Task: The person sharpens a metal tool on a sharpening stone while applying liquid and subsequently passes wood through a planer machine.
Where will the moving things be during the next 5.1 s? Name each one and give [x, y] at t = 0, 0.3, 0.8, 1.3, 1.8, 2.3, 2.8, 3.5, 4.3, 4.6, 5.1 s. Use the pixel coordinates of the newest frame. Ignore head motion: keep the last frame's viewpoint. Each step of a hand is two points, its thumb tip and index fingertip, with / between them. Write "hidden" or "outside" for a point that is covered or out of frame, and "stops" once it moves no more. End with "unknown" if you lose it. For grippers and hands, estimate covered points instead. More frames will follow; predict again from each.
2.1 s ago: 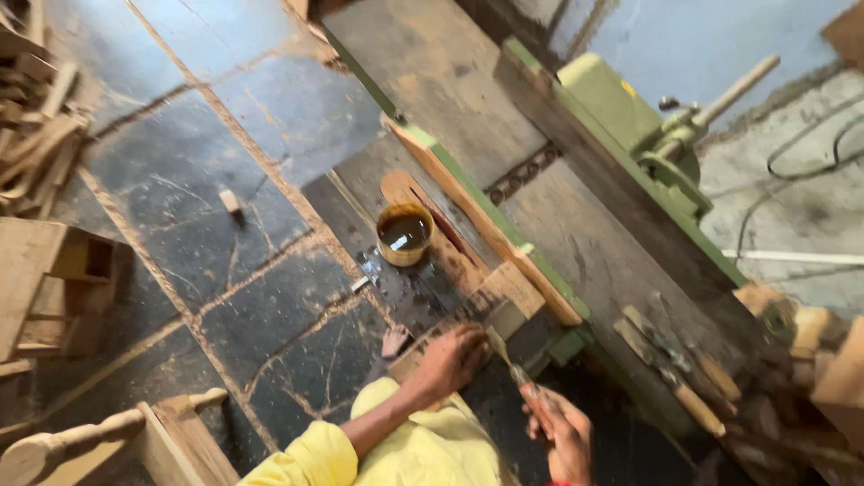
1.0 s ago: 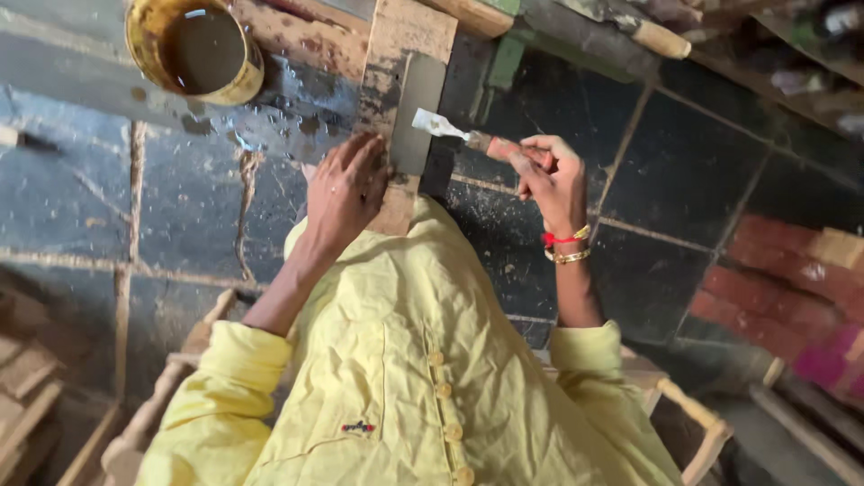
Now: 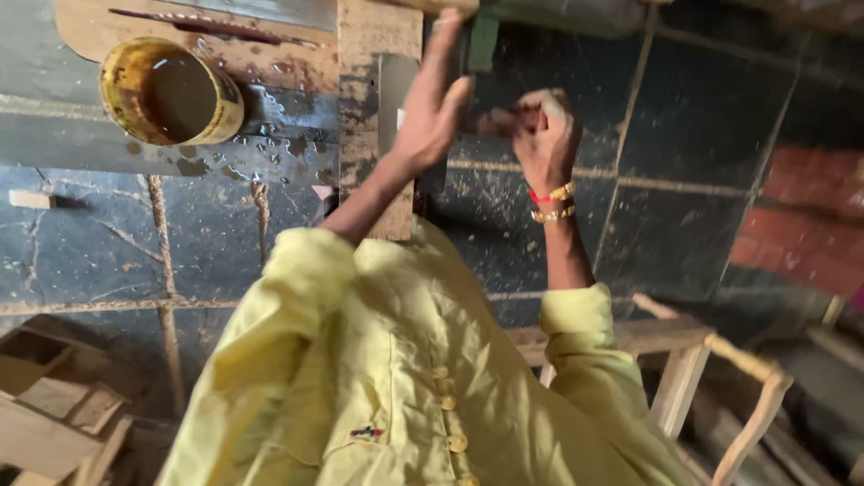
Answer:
wide chisel with reddish wooden handle: [483, 123] [483, 116] [490, 100] [477, 83] [483, 121] [493, 136] [500, 96] [499, 144] [493, 140] [499, 159] [482, 90]
left hand: [465, 85]/[448, 26] [477, 51]/[482, 18] [494, 45]/[501, 27] [504, 45]/[498, 71] [509, 82]/[503, 89] [514, 84]/[500, 114] [515, 52]/[504, 78] [517, 95]/[503, 119] [500, 89]/[493, 109] [506, 108]/[497, 131] [495, 62]/[483, 90]
right hand: [501, 114]/[520, 109] [497, 123]/[502, 101] [509, 125]/[521, 121] [510, 116]/[525, 114] [520, 150]/[525, 133] [516, 148]/[528, 144] [518, 119]/[534, 104] [528, 152]/[544, 126] [528, 140]/[538, 114] [521, 162]/[528, 122] [516, 121]/[530, 85]

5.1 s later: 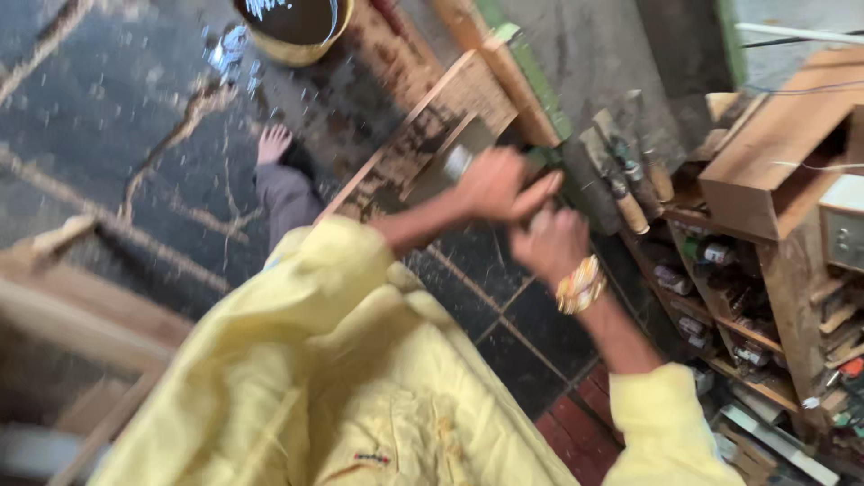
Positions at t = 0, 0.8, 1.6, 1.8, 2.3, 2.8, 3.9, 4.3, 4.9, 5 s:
wide chisel with reddish wooden handle: [513, 197] [531, 189] [539, 199] [508, 236] [535, 200] [501, 239] [538, 173] [509, 229] [454, 240] [450, 240]
left hand: [551, 195]/[517, 199] [566, 186]/[530, 185] [572, 196]/[542, 204] [553, 219]/[520, 228] [570, 197]/[536, 203] [551, 211]/[525, 210] [576, 168]/[550, 170] [455, 206]/[461, 148] [447, 215]/[472, 129] [439, 212]/[465, 123]
right hand: [511, 236]/[537, 221] [522, 231]/[543, 224] [530, 250]/[540, 256] [522, 259]/[536, 264] [524, 247]/[541, 255] [519, 261]/[535, 248] [526, 203]/[546, 211] [499, 244]/[532, 219] [450, 258]/[484, 246] [444, 257]/[480, 247]

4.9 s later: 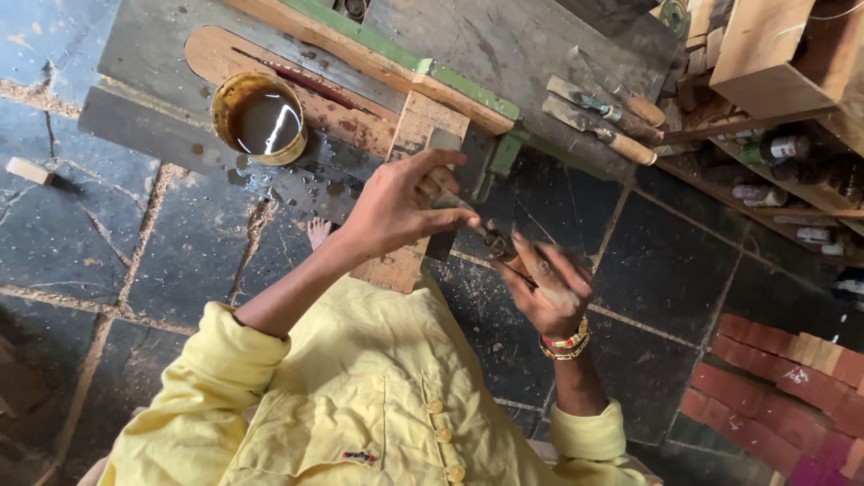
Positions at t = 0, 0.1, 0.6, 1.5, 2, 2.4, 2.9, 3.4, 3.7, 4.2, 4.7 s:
wide chisel with reddish wooden handle: [495, 242] [491, 243] [460, 237] [424, 203] [412, 201] [352, 159] [348, 153] [339, 163] [373, 163] [429, 211] [493, 264]
left hand: [475, 225]/[462, 158] [467, 226]/[455, 157] [420, 206]/[399, 137] [287, 130]/[283, 133] [289, 113]/[291, 116] [271, 93]/[266, 97] [347, 124]/[352, 77] [342, 114]/[356, 58] [269, 54]/outside [290, 127]/[322, 99] [429, 228]/[431, 209]
right hand: [502, 258]/[517, 233] [497, 259]/[514, 235] [468, 256]/[481, 234] [430, 222]/[442, 193] [420, 222]/[431, 194] [365, 182]/[362, 147] [333, 153]/[353, 146] [354, 182]/[365, 158] [391, 195]/[403, 158] [438, 242]/[468, 211] [497, 266]/[536, 262]

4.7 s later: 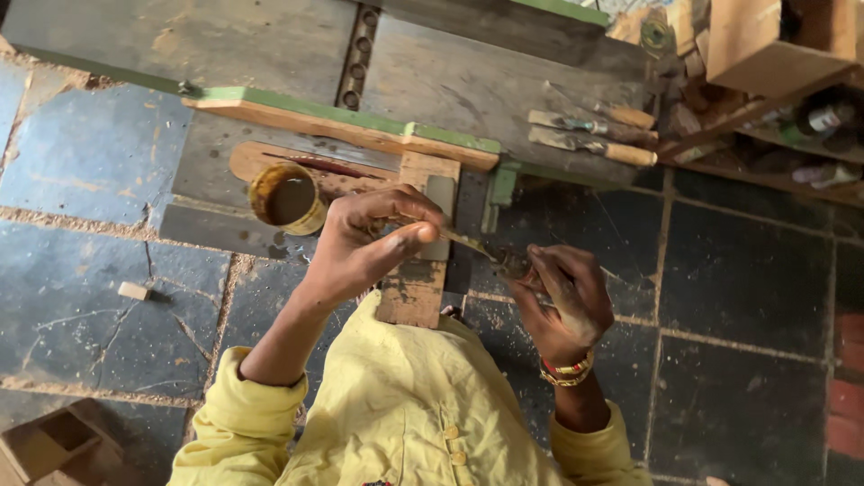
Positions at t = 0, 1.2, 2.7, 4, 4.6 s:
wide chisel with reddish wooden handle: [505, 263] [569, 314] [506, 279] [469, 247] [475, 247]
left hand: [430, 232]/[436, 224] [482, 325]/[516, 315] [428, 236]/[458, 241] [428, 244]/[420, 256] [426, 251]/[385, 214]
right hand: [514, 268]/[534, 248] [565, 276]/[590, 292] [516, 260]/[527, 262] [491, 252]/[476, 237] [453, 250]/[441, 242]

